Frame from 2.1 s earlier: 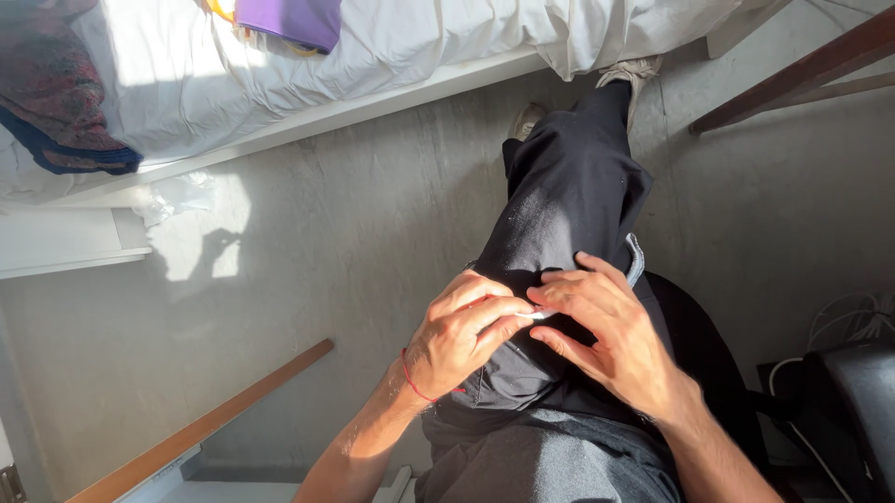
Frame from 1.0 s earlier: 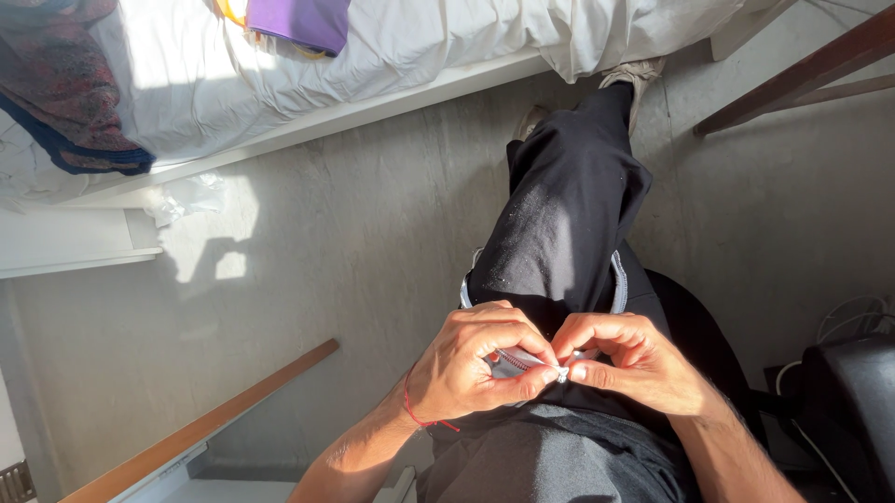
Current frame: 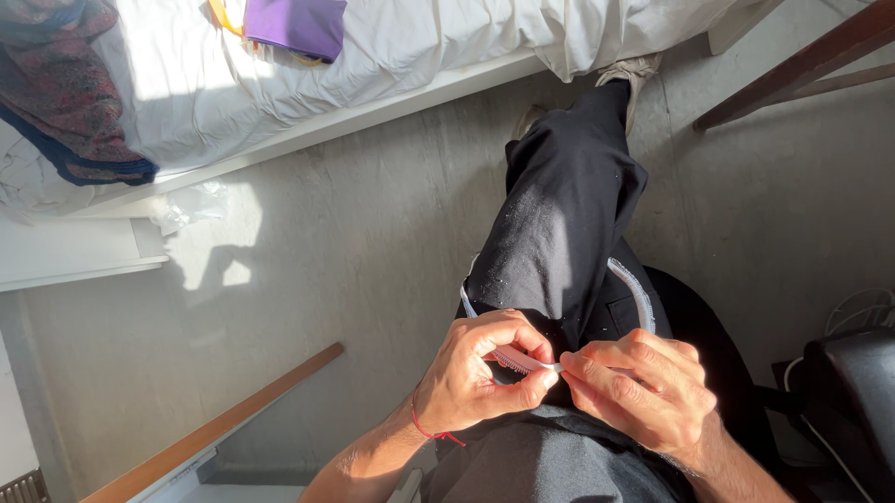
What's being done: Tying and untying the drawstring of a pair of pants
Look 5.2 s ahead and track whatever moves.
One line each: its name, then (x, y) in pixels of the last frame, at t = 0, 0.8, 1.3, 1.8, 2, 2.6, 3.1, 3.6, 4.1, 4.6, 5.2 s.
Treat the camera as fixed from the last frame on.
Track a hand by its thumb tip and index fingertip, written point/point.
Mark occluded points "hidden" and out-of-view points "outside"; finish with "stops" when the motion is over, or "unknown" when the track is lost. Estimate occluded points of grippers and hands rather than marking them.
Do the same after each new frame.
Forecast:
white flat drawstring: (552, 367) (555, 373) (557, 377) (564, 386) (566, 388) (570, 396) (565, 346) (583, 290) (635, 321) (646, 350) (638, 334)
left hand: (552, 373)/(541, 369) (557, 373)/(541, 371) (554, 378)/(536, 378) (562, 386)/(554, 384) (563, 385)/(570, 371) (570, 392)/(577, 380) (481, 357)/(467, 337) (373, 273)/(352, 293) (599, 342)/(605, 273) (646, 350)/(633, 341) (654, 343)/(626, 337)
right hand: (563, 364)/(576, 363) (566, 377)/(577, 366) (576, 390)/(566, 375) (569, 388)/(567, 365) (564, 386)/(541, 360) (577, 399)/(553, 396) (632, 350)/(614, 350) (733, 312)/(707, 308) (685, 333)/(666, 335) (656, 354)/(643, 348) (654, 344)/(640, 336)

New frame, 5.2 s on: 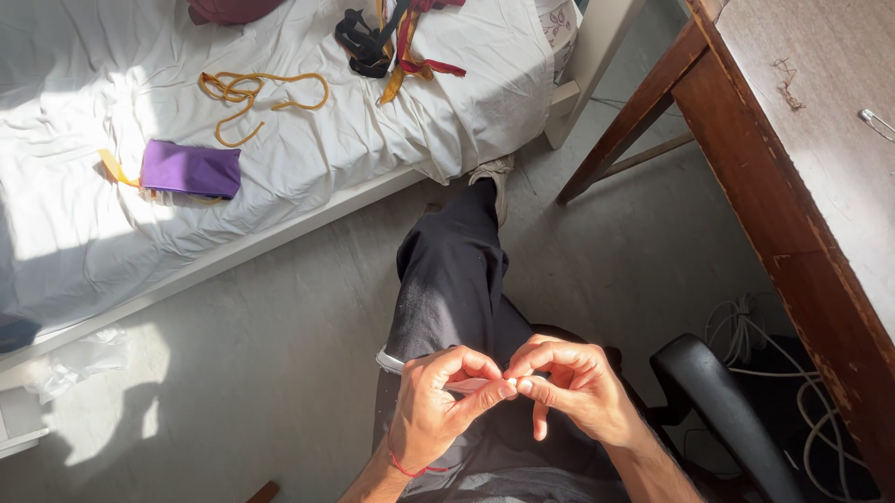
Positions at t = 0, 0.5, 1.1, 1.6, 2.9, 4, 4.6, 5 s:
white flat drawstring: (503, 381) (499, 387) (474, 376) (453, 382) (396, 385) (357, 391) (350, 386) (348, 392)
left hand: (513, 385)/(496, 386) (496, 388)/(491, 388) (459, 371)/(453, 381) (427, 382)/(421, 390) (345, 389)/(347, 399) (294, 392)/(302, 403) (261, 401)/(264, 413) (247, 408)/(250, 416)
right hand: (518, 386)/(507, 382) (510, 391)/(502, 383) (500, 381)/(492, 373) (507, 373)/(503, 373) (495, 366)/(481, 365) (462, 413)/(464, 421) (516, 364)/(515, 366) (527, 376)/(525, 373)

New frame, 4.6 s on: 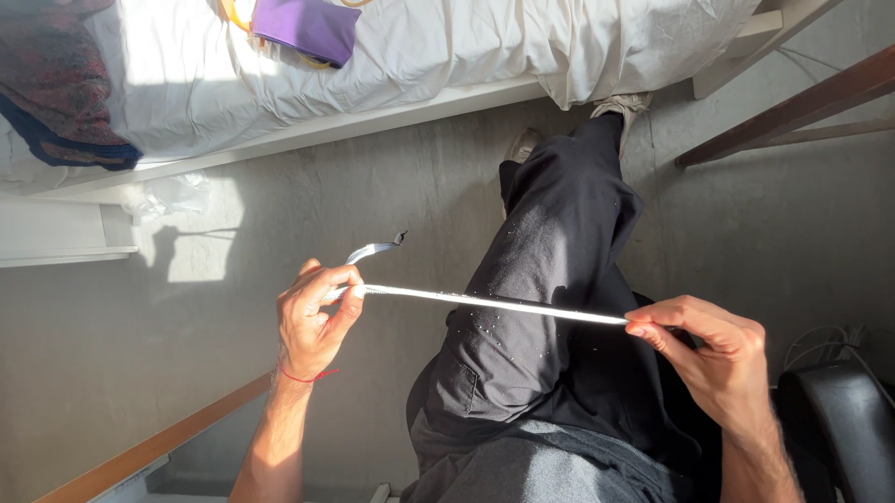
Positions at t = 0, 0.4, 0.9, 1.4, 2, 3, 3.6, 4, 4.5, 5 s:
white flat drawstring: (447, 298) (444, 302) (428, 305) (291, 277) (524, 364) (607, 372) (601, 363) (600, 364) (606, 369) (613, 367)
left hand: (356, 284)/(355, 297) (340, 287)/(340, 295) (309, 283)/(311, 288) (284, 298)/(285, 298) (533, 363)/(524, 366) (604, 377)/(616, 348) (597, 363)/(601, 336) (598, 373)/(604, 338) (610, 376)/(601, 344) (599, 358)/(599, 342)
right hand: (634, 330)/(632, 331) (643, 346)/(640, 342) (678, 357)/(652, 344) (685, 357)/(693, 351) (550, 384)/(541, 371) (627, 373)/(615, 363) (612, 378)/(613, 353) (610, 372)/(627, 372) (618, 373)/(625, 367) (616, 372)/(624, 365)

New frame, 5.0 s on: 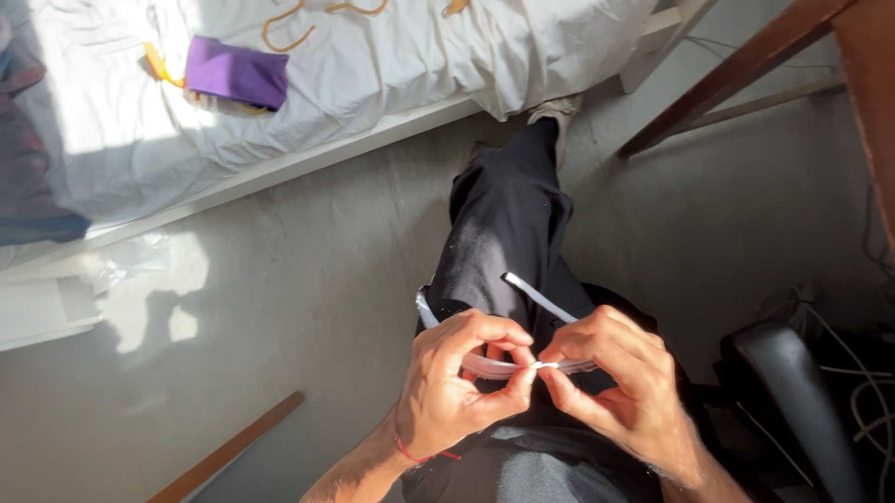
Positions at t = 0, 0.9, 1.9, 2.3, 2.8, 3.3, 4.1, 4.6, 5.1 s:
white flat drawstring: (538, 365) (528, 376) (542, 376) (544, 394) (540, 392) (533, 384) (527, 388) (527, 392) (536, 383)
left hand: (527, 358)/(520, 344) (525, 368)/(518, 364) (538, 372)/(509, 373) (540, 396)/(524, 377) (536, 390)/(529, 382) (537, 393)/(520, 377) (546, 403)/(529, 368) (523, 390)/(512, 389) (530, 399)/(529, 392)
right hand: (541, 369)/(550, 361) (546, 377)/(547, 379) (547, 378)/(548, 374) (557, 402)/(556, 399) (547, 396)/(549, 382) (539, 396)/(545, 375) (539, 392)/(527, 390) (530, 393)/(529, 391) (531, 399)/(516, 388)

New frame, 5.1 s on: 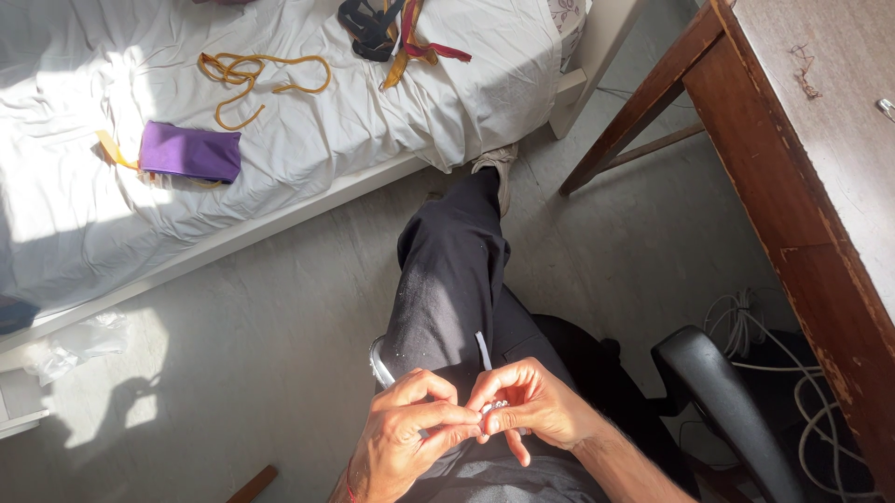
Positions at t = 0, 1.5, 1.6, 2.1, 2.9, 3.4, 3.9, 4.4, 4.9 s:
white flat drawstring: (487, 409) (473, 403) (481, 406) (465, 396) (442, 394) (424, 385) (411, 381) (398, 377) (377, 367)
left hand: (481, 426)/(479, 418) (467, 397)/(458, 399) (467, 396)/(456, 402) (456, 394)/(448, 392) (386, 377)/(404, 397) (373, 384)/(372, 388) (333, 381)/(337, 382) (295, 383)/(300, 384) (253, 375)/(259, 387)
right hand: (484, 426)/(472, 418) (484, 399)/(478, 397) (491, 395)/(483, 398) (476, 402)/(480, 415) (486, 393)/(478, 400) (503, 376)/(493, 365) (525, 379)/(518, 371) (534, 373)/(525, 358) (552, 369)/(543, 354)

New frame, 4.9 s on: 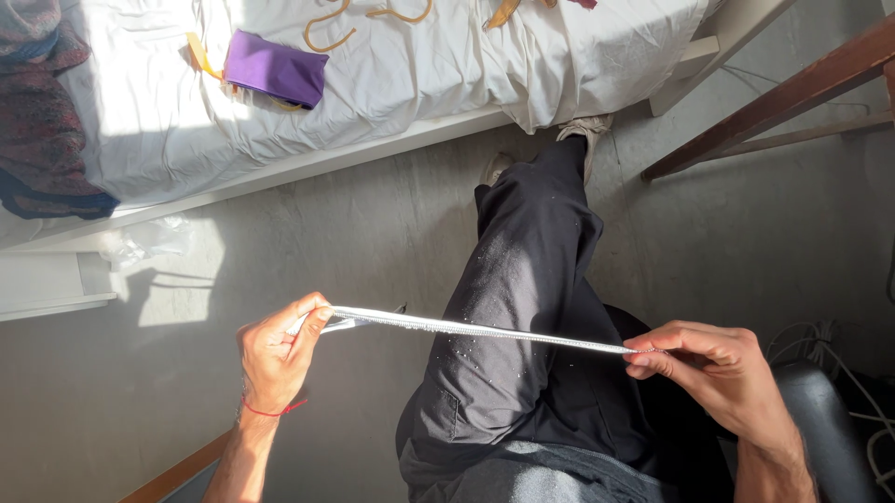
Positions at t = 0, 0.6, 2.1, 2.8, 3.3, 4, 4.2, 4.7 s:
white flat drawstring: (447, 326) (430, 320) (489, 320) (504, 381) (522, 402) (523, 422) stops
left hand: (323, 308)/(326, 320) (295, 302)/(302, 304) (397, 343)/(395, 342) (498, 379)/(495, 371) (513, 400)/(509, 374) (520, 412)/(524, 391) (524, 408)/(526, 399) (511, 423)/(499, 406)
right hand: (636, 368)/(628, 350) (635, 359)/(622, 350) (689, 290)/(689, 300) (516, 379)/(515, 381) (534, 399)/(534, 405) (522, 413)/(522, 400) (526, 413)/(514, 418) (535, 410)/(527, 415)

